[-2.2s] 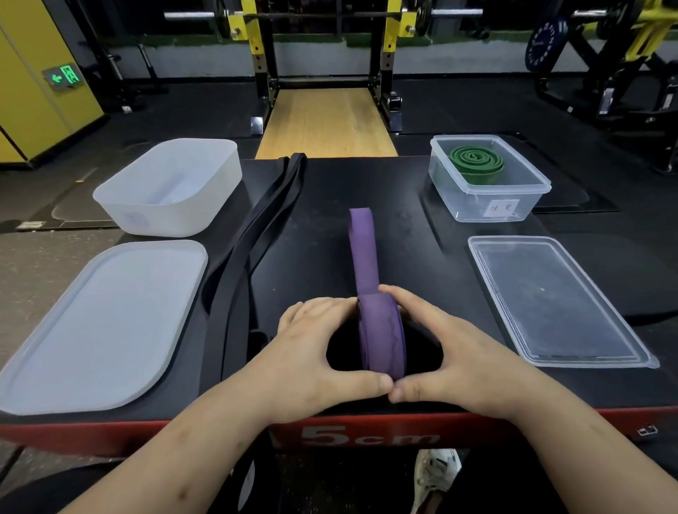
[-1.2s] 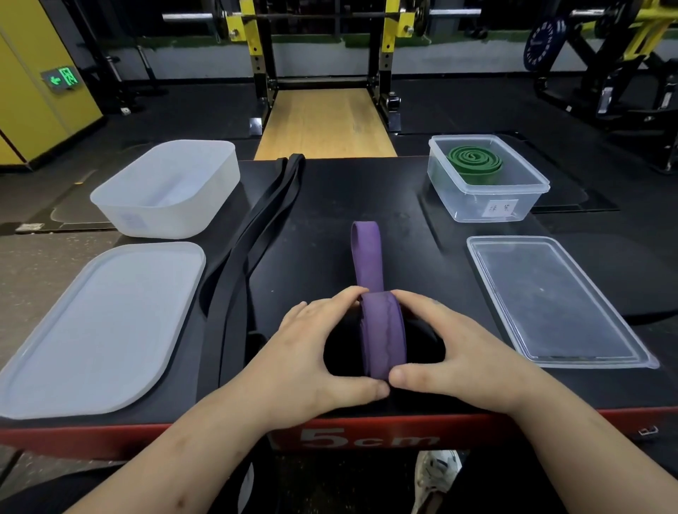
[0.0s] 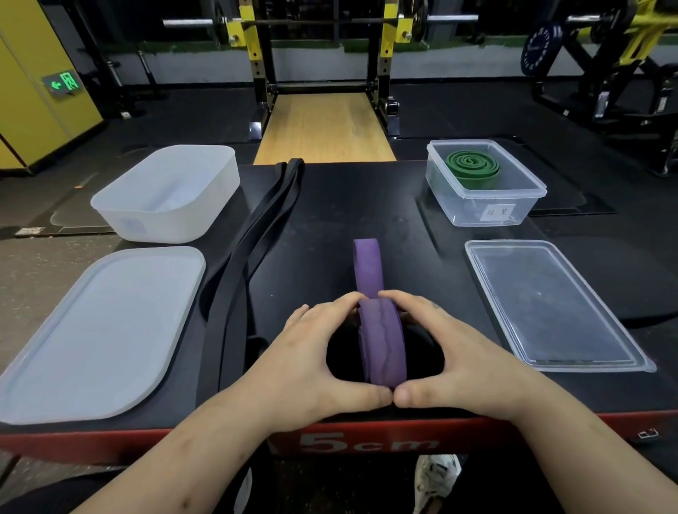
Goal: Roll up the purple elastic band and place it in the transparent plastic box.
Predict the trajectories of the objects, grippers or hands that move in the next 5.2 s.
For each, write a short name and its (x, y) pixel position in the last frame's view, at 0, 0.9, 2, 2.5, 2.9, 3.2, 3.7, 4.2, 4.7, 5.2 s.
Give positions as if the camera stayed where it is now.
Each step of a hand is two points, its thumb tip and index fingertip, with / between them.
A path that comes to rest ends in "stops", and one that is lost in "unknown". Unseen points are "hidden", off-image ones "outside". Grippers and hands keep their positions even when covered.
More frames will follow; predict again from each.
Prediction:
purple elastic band: (380, 331) (383, 334) (382, 326) (385, 333) (381, 312) (383, 300) (380, 291) (386, 346) (382, 333) (382, 332)
left hand: (396, 398)/(374, 293) (393, 411)/(378, 289) (397, 384)/(386, 295) (400, 387)/(384, 292) (393, 339)/(386, 282) (397, 331)/(364, 263) (385, 340)/(373, 239) (376, 392)/(402, 291) (376, 373)/(383, 280) (385, 380)/(383, 282)
right hand: (393, 406)/(377, 294) (392, 380)/(378, 297) (389, 391)/(375, 288) (392, 356)/(374, 309) (391, 327)/(380, 281) (394, 294)/(377, 284) (392, 315)/(385, 261) (405, 401)/(385, 275) (385, 389)/(382, 283) (386, 389)/(386, 277)

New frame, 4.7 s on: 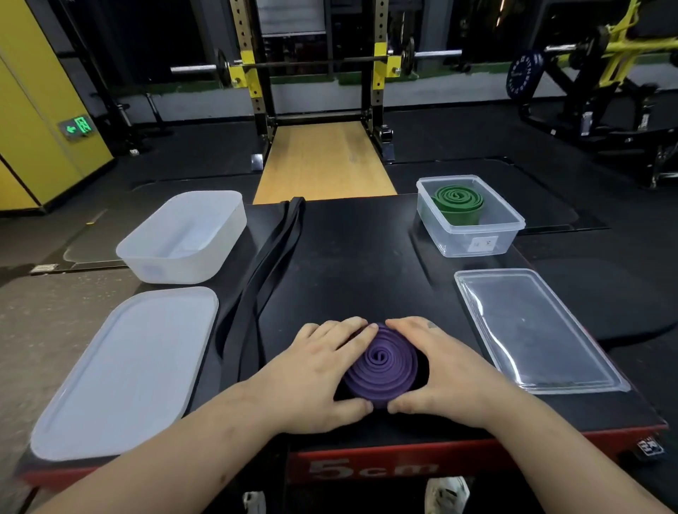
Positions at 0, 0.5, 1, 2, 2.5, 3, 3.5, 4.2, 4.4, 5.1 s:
purple elastic band: (380, 365) (380, 363) (381, 339) (475, 199) (467, 207) (459, 211) stops
left hand: (376, 402)/(379, 316) (384, 408)/(379, 317) (385, 383)/(375, 295) (472, 204)/(456, 186) (463, 214)/(451, 201) (462, 217)/(450, 211) (460, 220)/(446, 221) (464, 217)/(446, 221) (461, 220)/(445, 223) (457, 212)/(447, 206)
right hand: (385, 416)/(378, 318) (386, 416)/(382, 312) (389, 385)/(381, 293) (476, 210)/(469, 186) (461, 216)/(463, 197) (463, 225)/(468, 209) (457, 227)/(461, 213) (462, 223)/(466, 218) (470, 226)/(469, 224) (470, 209)/(465, 204)

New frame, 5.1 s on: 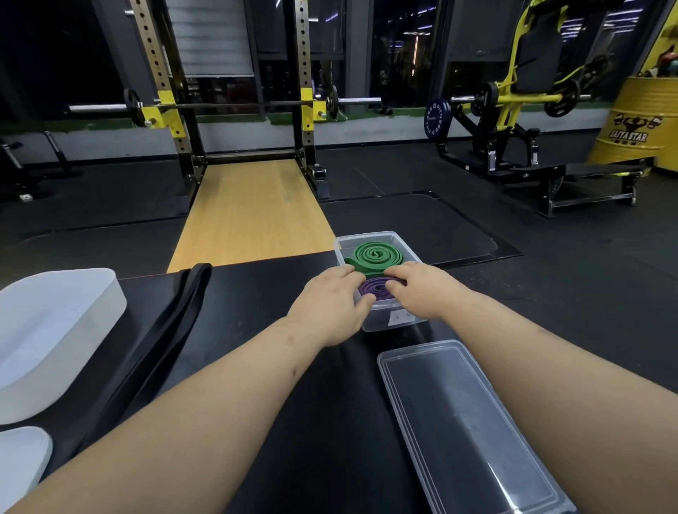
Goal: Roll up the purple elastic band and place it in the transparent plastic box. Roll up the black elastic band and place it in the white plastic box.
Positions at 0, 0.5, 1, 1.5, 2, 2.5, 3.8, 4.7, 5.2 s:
black elastic band: (156, 355) (156, 355) (156, 355) (156, 355) (143, 480) (131, 499) (132, 505) (134, 509) (211, 438)
left hand: (372, 290)/(362, 279) (298, 306)/(290, 273) (128, 507)/(135, 442) outside outside/(54, 508) outside outside outside outside
right hand: (388, 279)/(384, 270) (331, 302)/(333, 262) (178, 495)/(181, 427) outside outside outside outside outside (168, 477)/outside

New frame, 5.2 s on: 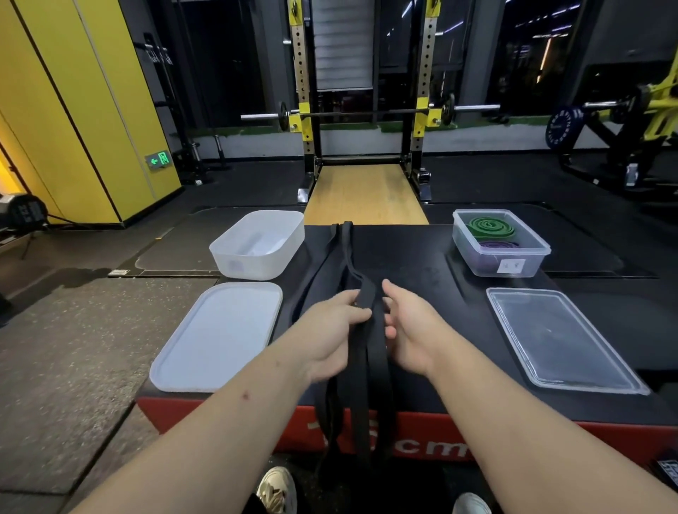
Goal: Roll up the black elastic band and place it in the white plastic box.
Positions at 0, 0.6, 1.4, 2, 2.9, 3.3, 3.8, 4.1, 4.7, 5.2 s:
black elastic band: (366, 313) (374, 302) (387, 250) (405, 276) (408, 290) (401, 309) (399, 320) (401, 324) (404, 331) (404, 330)
left hand: (370, 317)/(387, 304) (361, 267)/(375, 281) (384, 254)/(394, 245) (401, 276)/(413, 262) (398, 305)/(410, 292) (409, 335)/(397, 318) (408, 365)/(398, 350) (408, 378)/(410, 374) (429, 470)/(422, 421) (432, 438)/(431, 432)
right hand: (377, 284)/(361, 302) (376, 308)/(362, 310) (380, 199)/(377, 183) (402, 255)/(399, 260) (404, 274)/(404, 262) (408, 330)/(407, 318) (410, 372)/(407, 345) (414, 367)/(407, 364) stops

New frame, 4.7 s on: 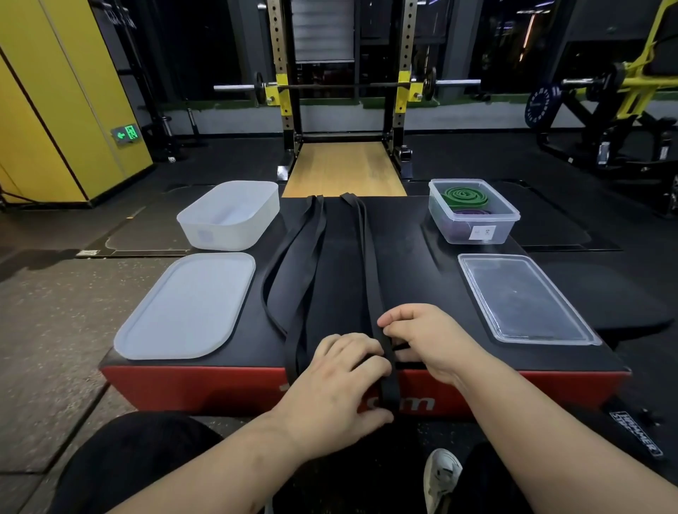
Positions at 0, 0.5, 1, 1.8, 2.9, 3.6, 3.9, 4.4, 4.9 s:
black elastic band: (373, 291) (373, 290) (370, 277) (379, 240) (365, 254) (364, 258) (364, 254) stops
left hand: (394, 419)/(389, 375) (397, 389)/(397, 384) (380, 334)/(389, 338) (376, 283)/(380, 291) (377, 327)/(376, 319) (374, 326)/(372, 326) (370, 312)/(371, 318) (375, 326)/(375, 311) (371, 317)/(373, 315)
right hand: (385, 330)/(376, 328) (385, 330)/(378, 325) (378, 310)/(384, 341) (377, 246)/(376, 229) (376, 334)/(377, 320) (377, 327)/(371, 330) (376, 316)/(374, 319) (376, 309)/(366, 312) (374, 324)/(365, 317)

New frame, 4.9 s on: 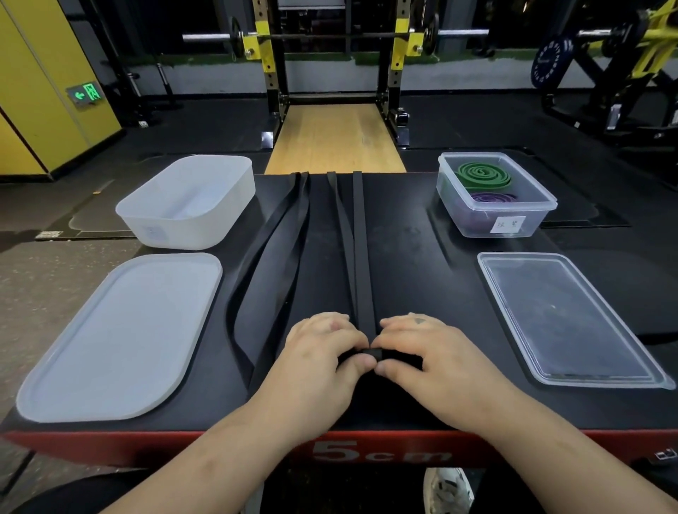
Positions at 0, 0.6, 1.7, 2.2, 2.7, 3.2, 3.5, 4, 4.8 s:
black elastic band: (362, 263) (360, 267) (361, 265) (364, 266) (360, 261) (357, 246) (361, 232) (374, 245) (378, 243)
left hand: (372, 354)/(373, 348) (373, 361)/(371, 344) (367, 362)/(381, 353) (359, 293)/(367, 305) (366, 308)/(375, 308) (361, 295)/(373, 288) (361, 273)/(372, 272) (385, 296)/(384, 291) (387, 289)/(385, 285)
right hand: (376, 364)/(364, 352) (376, 364)/(363, 353) (379, 362)/(366, 335) (383, 350)/(375, 324) (387, 317)/(383, 323) (360, 217)/(347, 227) (352, 175)/(342, 168) (369, 208)/(365, 208) (363, 200)/(360, 201)

